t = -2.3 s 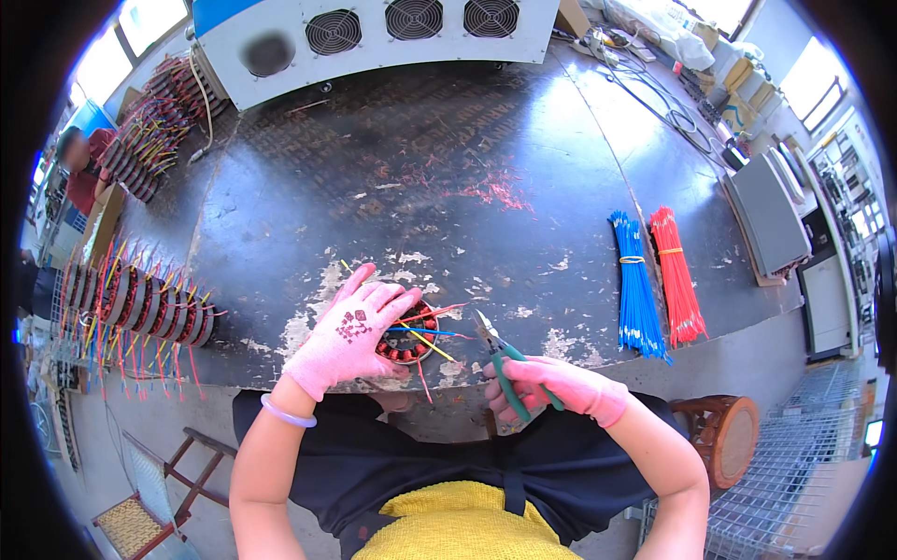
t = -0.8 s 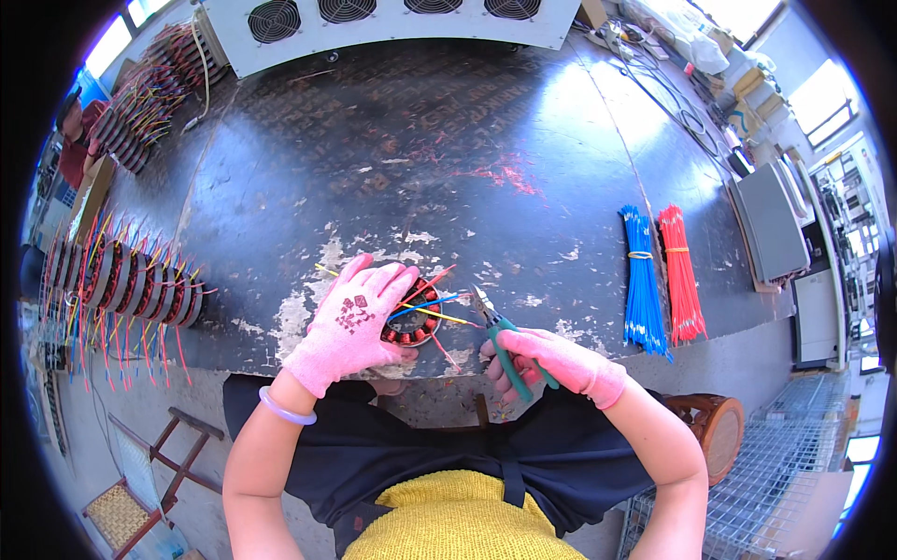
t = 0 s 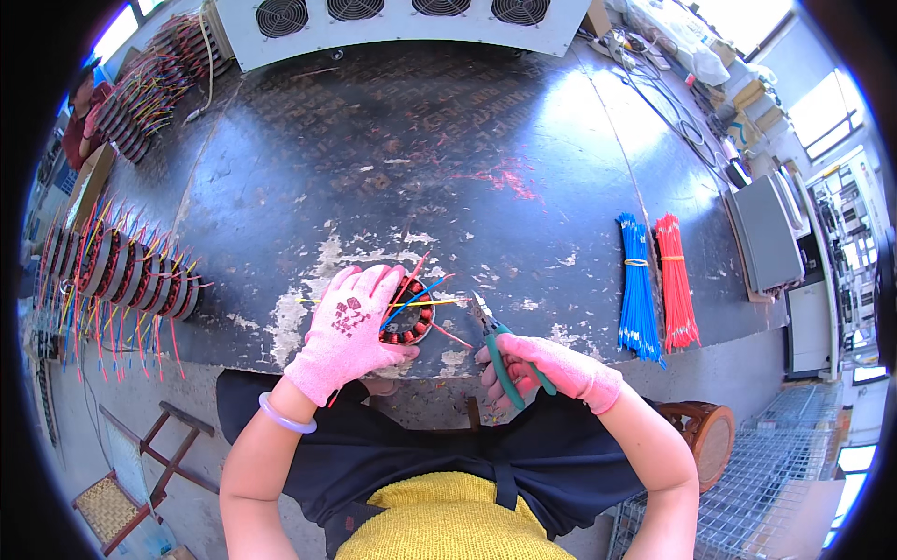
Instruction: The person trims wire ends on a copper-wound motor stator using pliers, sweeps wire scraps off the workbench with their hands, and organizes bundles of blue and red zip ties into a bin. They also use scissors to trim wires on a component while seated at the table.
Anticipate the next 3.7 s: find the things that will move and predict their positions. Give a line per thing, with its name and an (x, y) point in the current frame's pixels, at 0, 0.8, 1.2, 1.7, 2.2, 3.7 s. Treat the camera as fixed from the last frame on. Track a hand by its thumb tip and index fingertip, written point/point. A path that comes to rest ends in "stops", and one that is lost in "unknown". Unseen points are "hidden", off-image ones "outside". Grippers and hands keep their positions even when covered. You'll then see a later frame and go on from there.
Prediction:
copper-wound stator with colored leads: (395, 309) (378, 308) (379, 309) (352, 295) (342, 300) (89, 234)
green-handled cutting pliers: (499, 337) (481, 335) (478, 330) (555, 283) (707, 277) (724, 357)
left hand: (412, 353)/(398, 268) (414, 337)/(363, 268) (413, 335)/(365, 269) (380, 327)/(338, 258) (364, 335)/(323, 260) (98, 261)/(83, 201)
right hand: (501, 337)/(481, 361) (488, 332)/(469, 359) (478, 323)/(468, 349) (553, 304)/(584, 263) (691, 280)/(714, 275) (313, 361)/(297, 319)

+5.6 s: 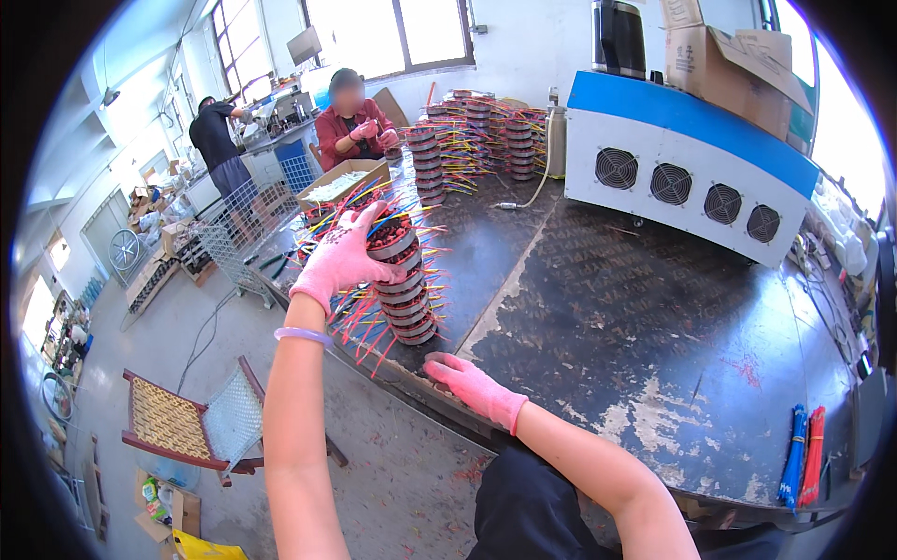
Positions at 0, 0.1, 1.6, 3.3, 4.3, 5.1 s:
left hand: (400, 282)/(383, 202) (399, 282)/(379, 204) (339, 246)/(356, 221) (339, 241)/(356, 222) (349, 215)/(362, 214) (358, 216)/(371, 218)
right hand: (427, 367)/(423, 362) (427, 366)/(422, 361) (400, 236)/(395, 235) (390, 240)/(401, 238) (388, 236)/(410, 221) (424, 227)/(429, 225)

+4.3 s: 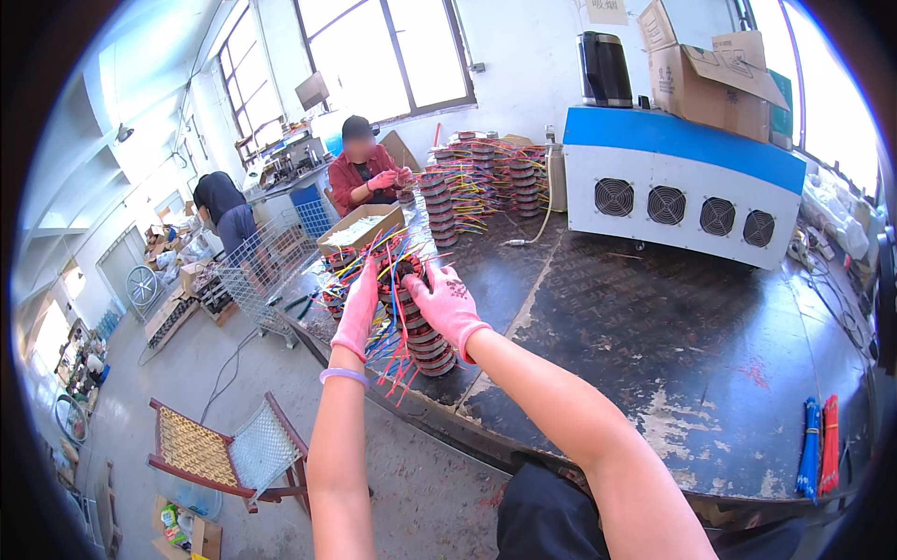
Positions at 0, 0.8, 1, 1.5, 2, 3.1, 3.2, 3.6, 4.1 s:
left hand: (369, 260)/(381, 259) (378, 261)/(389, 262) (364, 258)/(375, 256) (353, 270)/(348, 263) (523, 390)/(507, 360) (503, 302)/(494, 299) (504, 303)/(495, 299) (507, 307)/(499, 298) (463, 310)/(461, 310)
right hand: (406, 278)/(425, 264) (438, 269)/(442, 267) (482, 298)/(478, 292) (535, 443)/(533, 408) (592, 379)/(598, 354) (585, 310)/(588, 292) (564, 284)/(568, 272) (551, 276)/(556, 272) (541, 319)/(533, 308)

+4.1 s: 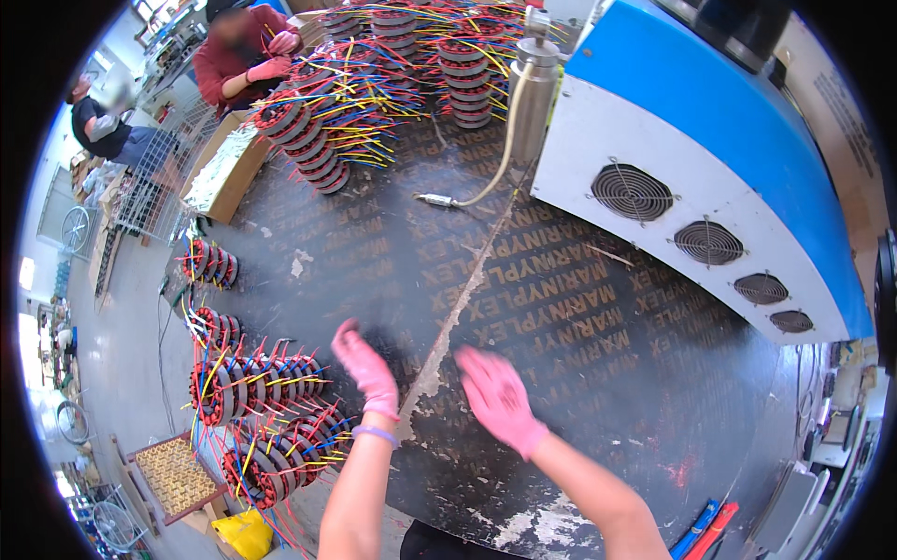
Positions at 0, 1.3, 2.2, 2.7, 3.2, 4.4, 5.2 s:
left hand: (357, 333)/(357, 323) (449, 307)/(425, 288) (449, 308)/(422, 289) (452, 309)/(425, 288) (455, 305)/(425, 285) (515, 281)/(498, 246) (512, 281)/(496, 246)
right hand: (457, 390)/(449, 365) (578, 238)/(606, 226) (559, 199)/(569, 190) (578, 250)/(610, 238) (525, 299)/(556, 267) (653, 267)/(662, 257) (691, 270)/(699, 266)

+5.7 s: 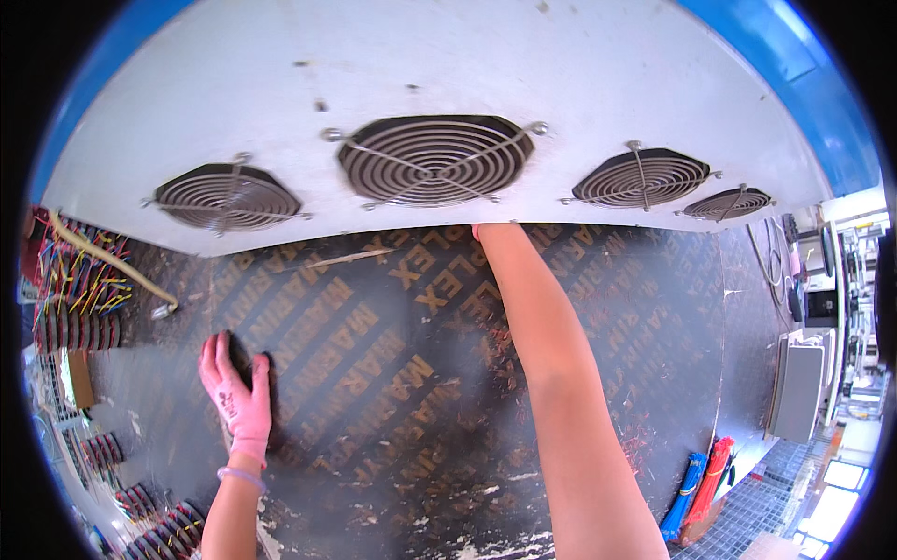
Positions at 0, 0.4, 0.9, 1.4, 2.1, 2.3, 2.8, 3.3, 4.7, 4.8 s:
right hand: (431, 196)/(437, 181) (548, 188)/(559, 175) (446, 242)/(457, 200) (522, 252)/(541, 216) (545, 178)/(561, 161) (594, 220)/(622, 203) (657, 237)/(663, 218) (640, 325)/(638, 285) (643, 330)/(647, 289) (642, 390)/(641, 349)

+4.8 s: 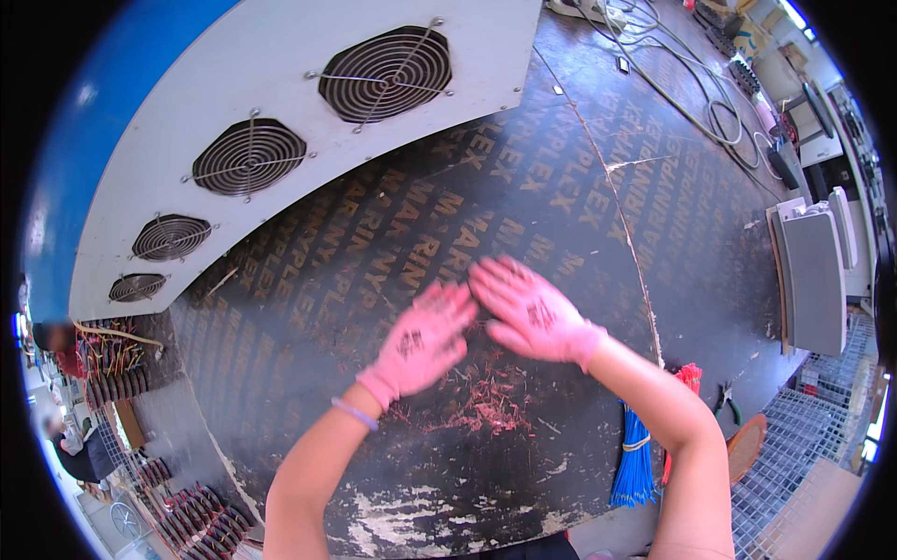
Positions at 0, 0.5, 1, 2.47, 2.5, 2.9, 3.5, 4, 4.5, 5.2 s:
bundle of blue ties: (635, 451) (635, 451) (635, 451) (575, 488) (563, 501) (541, 469) outside outside (832, 489) hidden
pile of red wire scraps: (479, 403) (467, 404) (464, 425) stops
left hand: (459, 341)/(476, 302) (328, 299)/(318, 263) (320, 358)/(310, 326) (649, 499)/(647, 491) (637, 508)/(640, 499) (579, 492)/(571, 492) outside (789, 550)/outside unknown
right hand: (492, 326)/(479, 278) (428, 288)/(422, 235) (605, 360)/(615, 327) (574, 513)/(611, 475) (568, 508)/(603, 475) (538, 509)/(552, 485) (669, 545)/(645, 536) outside/(754, 558) unknown

